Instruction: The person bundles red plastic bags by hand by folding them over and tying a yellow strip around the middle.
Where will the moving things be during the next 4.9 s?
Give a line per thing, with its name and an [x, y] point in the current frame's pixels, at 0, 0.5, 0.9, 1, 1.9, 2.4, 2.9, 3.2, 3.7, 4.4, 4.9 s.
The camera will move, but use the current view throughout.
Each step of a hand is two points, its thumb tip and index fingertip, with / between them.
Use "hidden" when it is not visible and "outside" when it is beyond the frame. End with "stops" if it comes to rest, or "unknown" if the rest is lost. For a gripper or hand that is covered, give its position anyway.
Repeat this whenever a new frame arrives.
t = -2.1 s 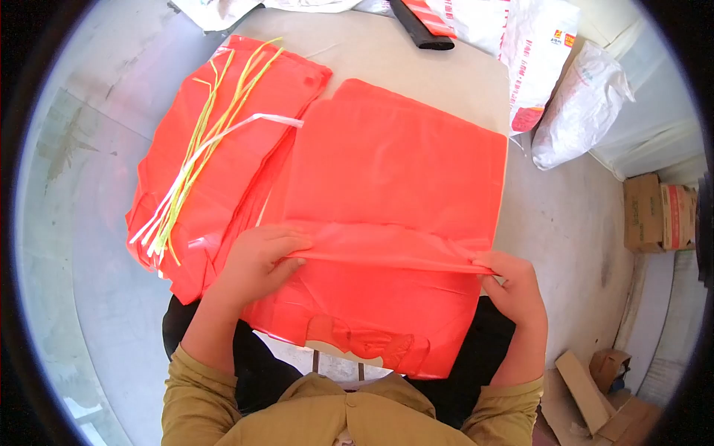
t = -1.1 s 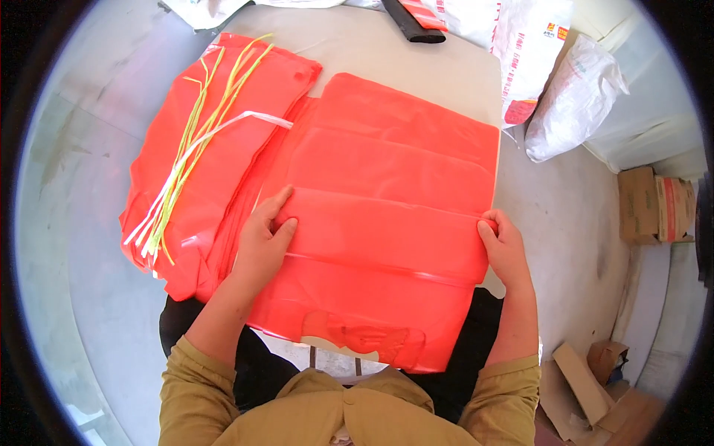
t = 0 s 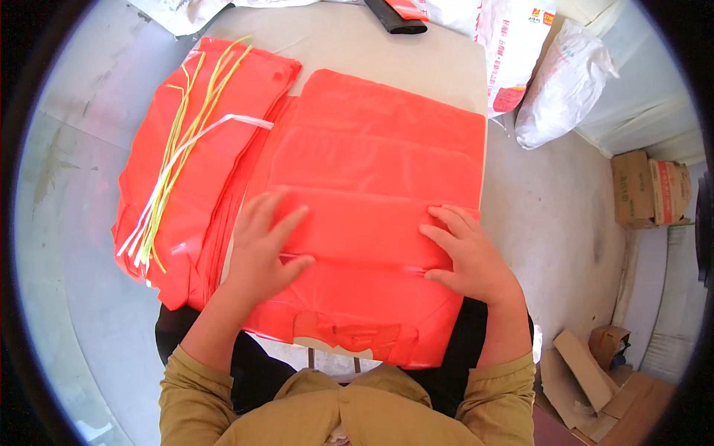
folded stack of red plastic bags: [375, 205] [371, 201] [370, 200] [369, 199] [362, 238] [359, 237] [356, 238] [354, 238] [374, 195] [347, 209] [353, 204]
left hand: [293, 246]/[291, 197] [290, 253]/[306, 215] [283, 246]/[306, 214] [281, 247]/[305, 215] [278, 220]/[270, 189] [326, 283]/[337, 229] [313, 270]/[328, 233] [307, 253]/[320, 228] [316, 272]/[325, 254] [338, 297]/[349, 252] [345, 321]/[370, 285]
right hand: [435, 265]/[430, 230] [423, 264]/[410, 223] [426, 259]/[411, 222] [430, 259]/[415, 223] [469, 234]/[465, 222] [378, 287]/[362, 244] [380, 263]/[361, 240] [409, 256]/[392, 232] [491, 211]/[532, 174] [376, 242]/[375, 200] [374, 233]/[380, 192]

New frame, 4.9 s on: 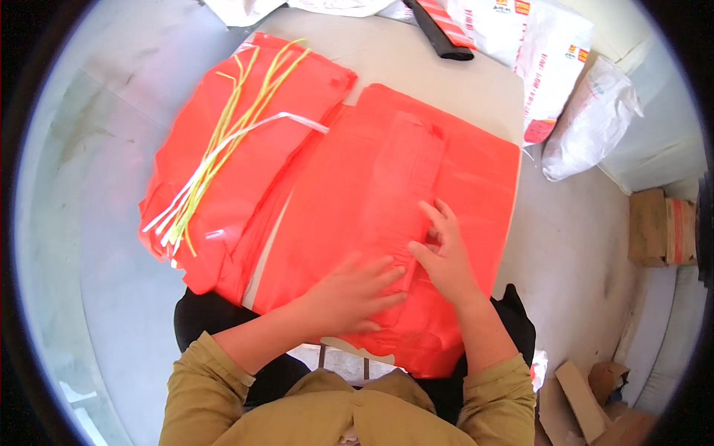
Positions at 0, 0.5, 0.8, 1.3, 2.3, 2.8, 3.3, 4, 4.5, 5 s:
yellow tying strip: hidden hidden hidden [211, 173] [332, 223] [339, 262] [325, 264] [333, 278] [337, 281] [339, 282]
left hand: [372, 326]/[401, 294] [347, 258]/[346, 209] [246, 193]/[232, 172] [239, 194]/[227, 175] [336, 233]/[339, 231] [336, 245]/[342, 239] [326, 254]/[328, 251] [345, 287]/[338, 275] [350, 292]/[337, 257] [355, 297]/[344, 280]
right hand: [413, 245]/[422, 207] [426, 242]/[431, 213] [428, 246]/[430, 217] [423, 244]/[429, 219] [392, 285]/[388, 269] [383, 301]/[375, 290] [379, 333]/[372, 328] [384, 363]/[375, 355] [396, 364]/[385, 354] [398, 371]/[385, 358]

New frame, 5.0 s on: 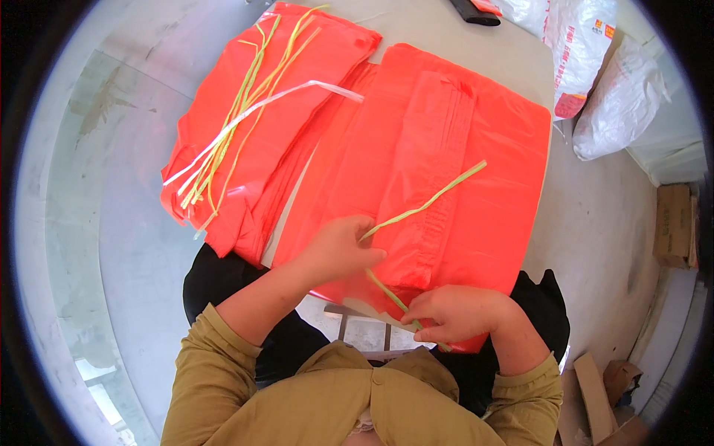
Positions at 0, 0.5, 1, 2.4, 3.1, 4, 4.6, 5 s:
folded stack of red plastic bags: [423, 175] [428, 180] [426, 180] [393, 199] stops
yellow tying strip: [361, 241] [368, 241] [369, 239] [373, 200] [387, 185] [437, 191] [434, 199] [435, 202]
left hand: [378, 257]/[367, 240] [388, 256]/[392, 232] [388, 248]/[395, 217] [375, 191]/[389, 196] [349, 166]/[369, 174] [339, 163]/[350, 166] [343, 195]/[345, 197] [352, 190]/[358, 190]
right hand: [418, 339]/[406, 325] [411, 355]/[391, 339] [428, 326]/[411, 315] [451, 201]/[464, 181] [503, 199]/[507, 197] [478, 199]/[480, 202] [509, 211]/[515, 214] [480, 240]/[483, 243]

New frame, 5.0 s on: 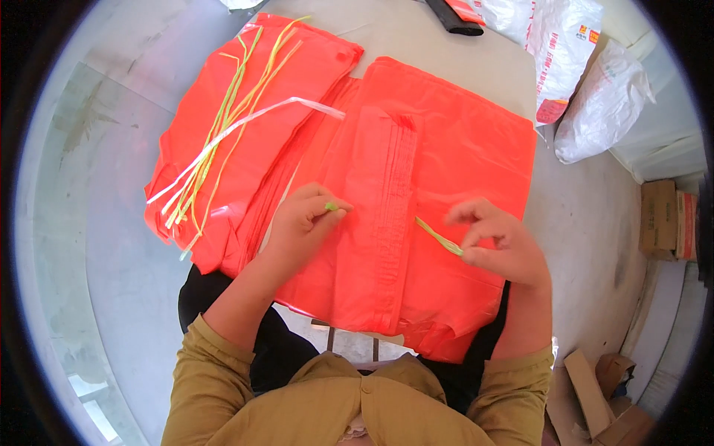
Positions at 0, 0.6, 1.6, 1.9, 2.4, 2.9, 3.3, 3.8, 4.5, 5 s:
yellow tying strip: [417, 220] [404, 190] [381, 228] [380, 230] [386, 234] [383, 214] [362, 213] [357, 218] [369, 215] [370, 210]
left hand: [335, 209]/[340, 209] [319, 209]/[319, 213] [370, 223]/[368, 218] [376, 235]/[372, 227] [372, 231]/[369, 227] [351, 213]/[345, 208] [350, 213]/[342, 208] [349, 227]/[344, 220] [297, 192]/[295, 125] [82, 276]/[104, 72]
right hand: [463, 257]/[466, 259] [418, 219]/[406, 199] [391, 236]/[383, 220] [394, 233]/[390, 224] [389, 235]/[394, 230] [415, 211]/[423, 219] [373, 238]/[375, 234] [367, 230]/[377, 230] [368, 242]/[369, 239] [351, 272]/[332, 242]

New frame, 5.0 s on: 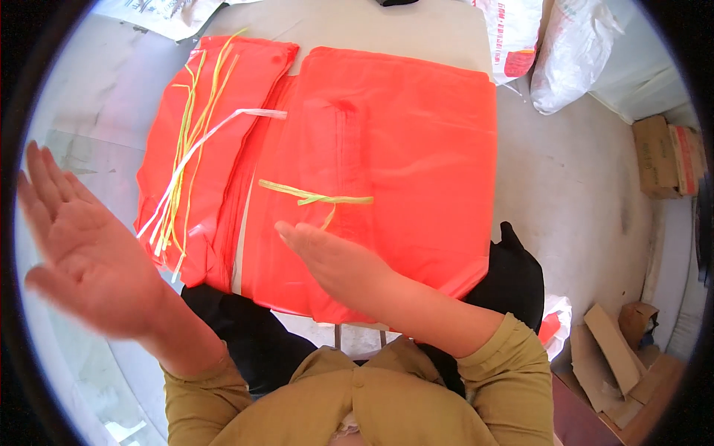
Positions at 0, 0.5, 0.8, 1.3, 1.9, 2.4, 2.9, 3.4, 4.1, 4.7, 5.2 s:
left hand: [63, 285]/[61, 148] [403, 347]/[406, 288] [291, 204]/[291, 176] [300, 206]/[298, 201] [295, 201]/[290, 199] [230, 177]/[246, 143] [218, 180]/[246, 149] [221, 207]/[244, 169] [201, 231]/[219, 200] [183, 234]/[193, 208] [172, 258]/[175, 237]
right hand: [325, 264]/[300, 237] [317, 302]/[297, 280] [356, 234]/[354, 231] [389, 216]/[386, 210] [370, 217]/[374, 219] [326, 284]/[321, 274] [300, 345]/[282, 318] [311, 421]/[295, 409] [378, 420]/[369, 414] [370, 432]/[363, 428] unknown

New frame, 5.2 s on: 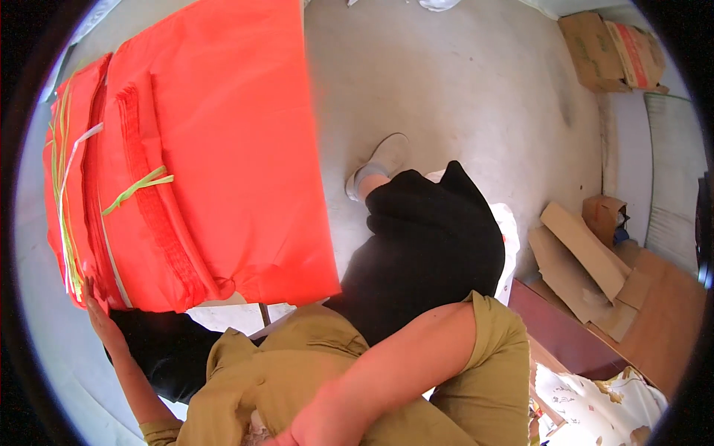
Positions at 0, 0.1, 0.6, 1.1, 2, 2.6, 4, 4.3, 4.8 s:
left hand: [85, 298]/[85, 277] [84, 295]/[85, 275] [67, 310]/[59, 263] unknown

